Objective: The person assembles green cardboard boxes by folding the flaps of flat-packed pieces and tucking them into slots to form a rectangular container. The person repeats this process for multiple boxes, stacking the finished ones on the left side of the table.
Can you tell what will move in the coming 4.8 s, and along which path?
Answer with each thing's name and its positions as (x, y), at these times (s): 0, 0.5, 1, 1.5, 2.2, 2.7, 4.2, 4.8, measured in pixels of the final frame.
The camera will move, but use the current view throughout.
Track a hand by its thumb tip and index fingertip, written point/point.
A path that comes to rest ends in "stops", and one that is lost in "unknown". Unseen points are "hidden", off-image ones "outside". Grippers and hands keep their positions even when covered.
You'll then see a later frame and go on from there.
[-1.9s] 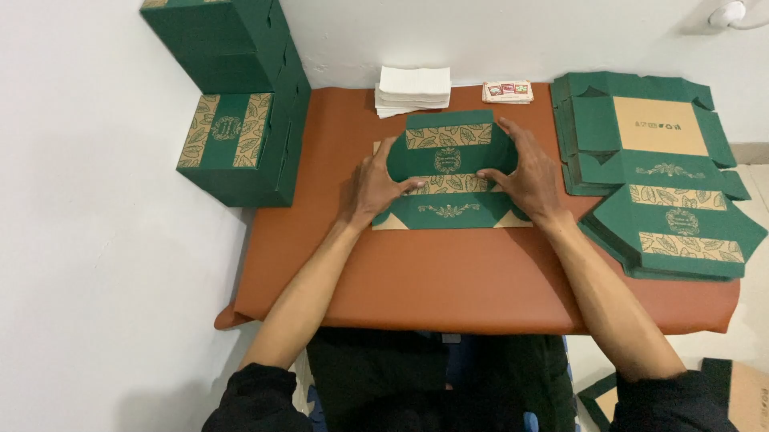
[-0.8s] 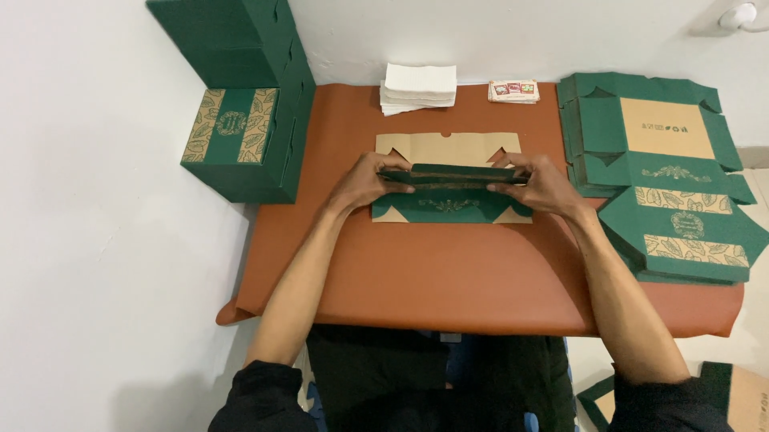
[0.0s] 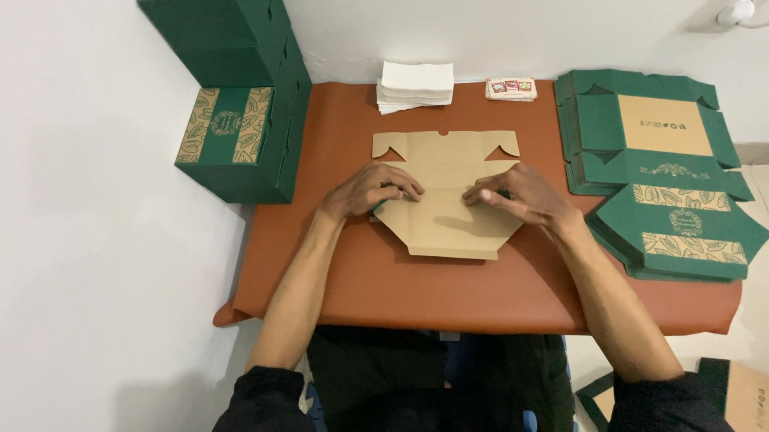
green cardboard box: (446, 193) (446, 197) (446, 199) (448, 198) (468, 211) (455, 219) (458, 210) (453, 206)
left hand: (402, 199)/(421, 203) (423, 220)/(435, 197) (433, 218)/(437, 196) (444, 210)/(443, 191) (444, 223)/(461, 205) (452, 227)/(445, 201) (450, 240)/(463, 212) (448, 241)/(462, 209)
right hand: (478, 191)/(464, 204) (452, 206)/(452, 197) (454, 198)/(456, 196) (460, 188)/(460, 187) (455, 188)/(450, 178) (477, 201)/(493, 201) (491, 152)/(490, 137) (516, 268)/(539, 241)

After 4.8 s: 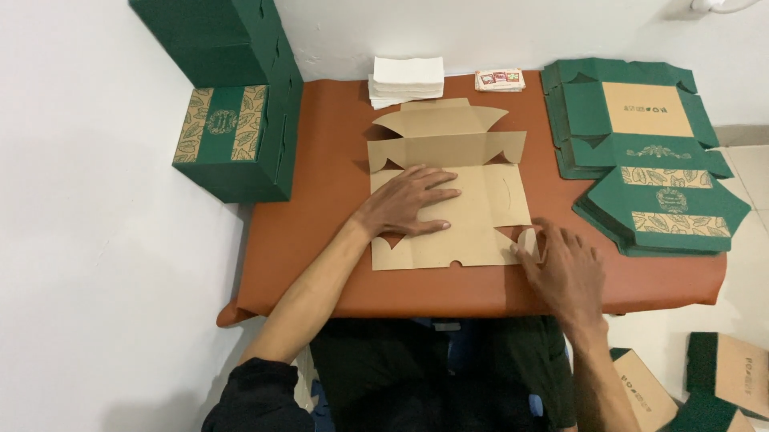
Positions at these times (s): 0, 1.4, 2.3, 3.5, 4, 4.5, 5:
left hand: (447, 227)/(460, 194) (431, 196)/(437, 181) (439, 272)/(421, 237) (402, 261)/(394, 229) (452, 304)/(446, 250) (439, 223)/(437, 221) (454, 232)/(450, 190)
right hand: (516, 249)/(536, 222) (474, 257)/(476, 255) (474, 257)/(477, 255) (508, 253)/(505, 231) (462, 290)/(462, 243) (474, 221)/(483, 221) (451, 229)/(449, 192)

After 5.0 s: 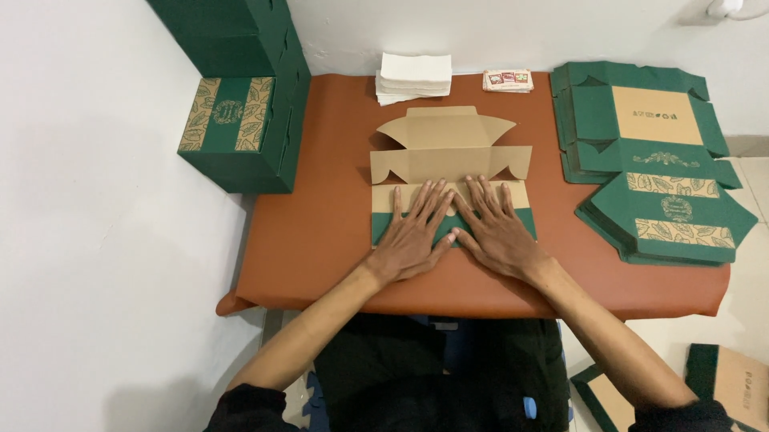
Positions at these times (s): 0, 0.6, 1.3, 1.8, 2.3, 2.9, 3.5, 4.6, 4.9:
green cardboard box: (451, 186) (451, 183) (455, 201) stops
left hand: (454, 233)/(452, 191) (452, 235)/(450, 196) (465, 267)/(470, 233) (465, 269)/(470, 234) (465, 267)/(460, 230) (460, 264)/(458, 226) (395, 185)/(399, 179) (468, 247)/(438, 205) (418, 238)/(425, 196)
right hand: (452, 230)/(451, 193) (462, 218)/(456, 186) (503, 169)/(506, 170) (532, 150)/(519, 148) (472, 209)/(466, 202) (476, 234)/(465, 207) (475, 234)/(467, 210) (473, 222)/(466, 210) (493, 180)/(488, 162)

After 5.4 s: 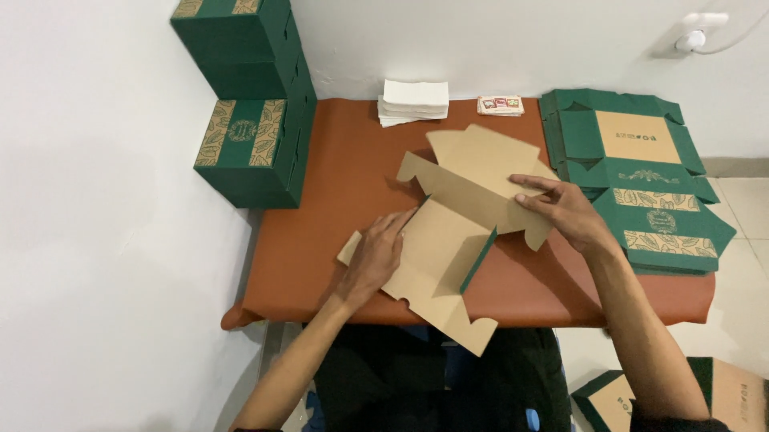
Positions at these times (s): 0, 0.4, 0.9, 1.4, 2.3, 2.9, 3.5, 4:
green cardboard box: (459, 224) (490, 194) (484, 188) (476, 182) (488, 173) (474, 176) stops
left hand: (400, 233)/(419, 205) (441, 165)/(444, 137) (395, 229)/(424, 203) (401, 242)/(408, 235) (453, 205)/(455, 186) (446, 217)/(442, 209) (454, 215)/(451, 207) (455, 217)/(455, 210)
right hand: (517, 199)/(513, 179) (566, 237)/(576, 194) (487, 232)/(482, 194) (461, 207)/(453, 204) (458, 211)/(459, 210) (461, 217)/(461, 212) (494, 189)/(479, 183) (507, 221)/(501, 205)

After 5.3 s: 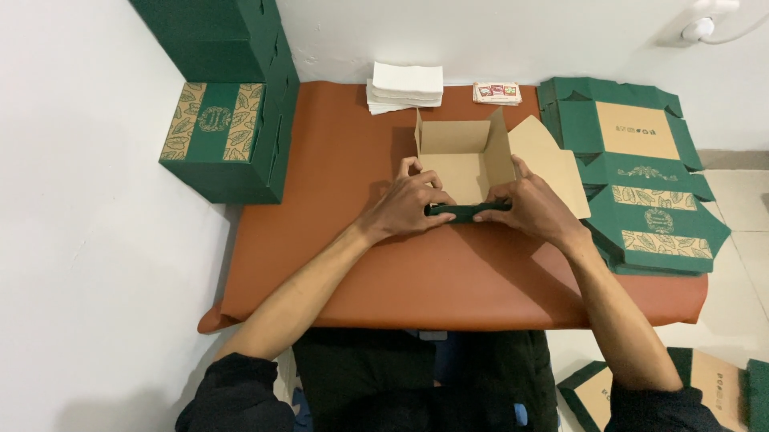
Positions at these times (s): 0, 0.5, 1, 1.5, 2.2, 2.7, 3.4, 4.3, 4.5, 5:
green cardboard box: (471, 170) (469, 170) (464, 184) (461, 222) (440, 195) (431, 169) stops
left hand: (451, 215)/(449, 205) (451, 215)/(450, 207) (445, 211)/(443, 205) (412, 193)/(425, 181) (438, 233)/(434, 233) (439, 196)/(450, 187) (442, 198)/(449, 162) (430, 190)/(422, 192) (431, 192)/(429, 186) (432, 193)/(439, 178)
right hand: (478, 221)/(481, 206) (470, 221)/(472, 209) (459, 235)/(459, 227) (509, 241)/(497, 219) (469, 142)/(453, 146) (475, 227)/(470, 218) (462, 199)/(461, 186) (469, 200)/(477, 190) (469, 203)/(474, 189) (465, 203)/(469, 192)

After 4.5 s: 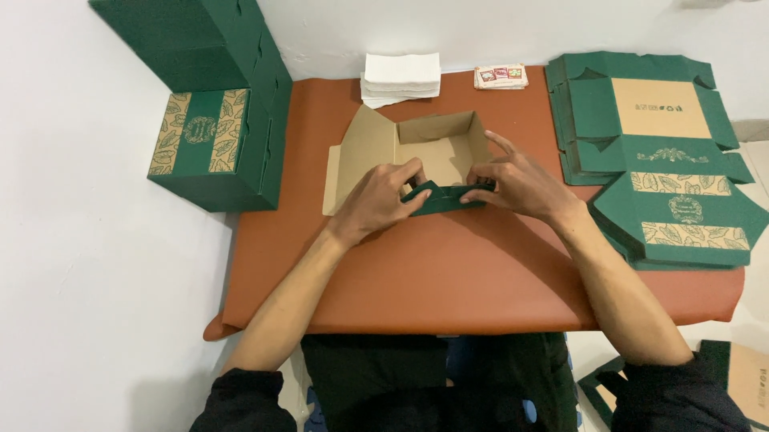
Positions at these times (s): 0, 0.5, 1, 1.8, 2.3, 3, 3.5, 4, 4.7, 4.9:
green cardboard box: (427, 162) (426, 162) (424, 164) (465, 195) (461, 201) (450, 173) (437, 173) (445, 168) (447, 166) (446, 161)
left hand: (426, 193)/(423, 187) (427, 194)/(433, 178) (425, 202)/(424, 196) (407, 201)/(430, 207) (382, 152)/(370, 157) (387, 139)/(384, 130) (389, 149)/(399, 126) (398, 157)/(404, 134) (404, 175)/(409, 138) (416, 191)/(410, 134)
right hand: (468, 201)/(473, 187) (464, 202)/(468, 189) (448, 208)/(442, 197) (506, 125)/(492, 114) (501, 123)/(494, 122) (517, 119)/(525, 113) (502, 142)/(490, 119) (490, 152)/(489, 128) (490, 167)/(489, 141) (498, 176)/(483, 143)

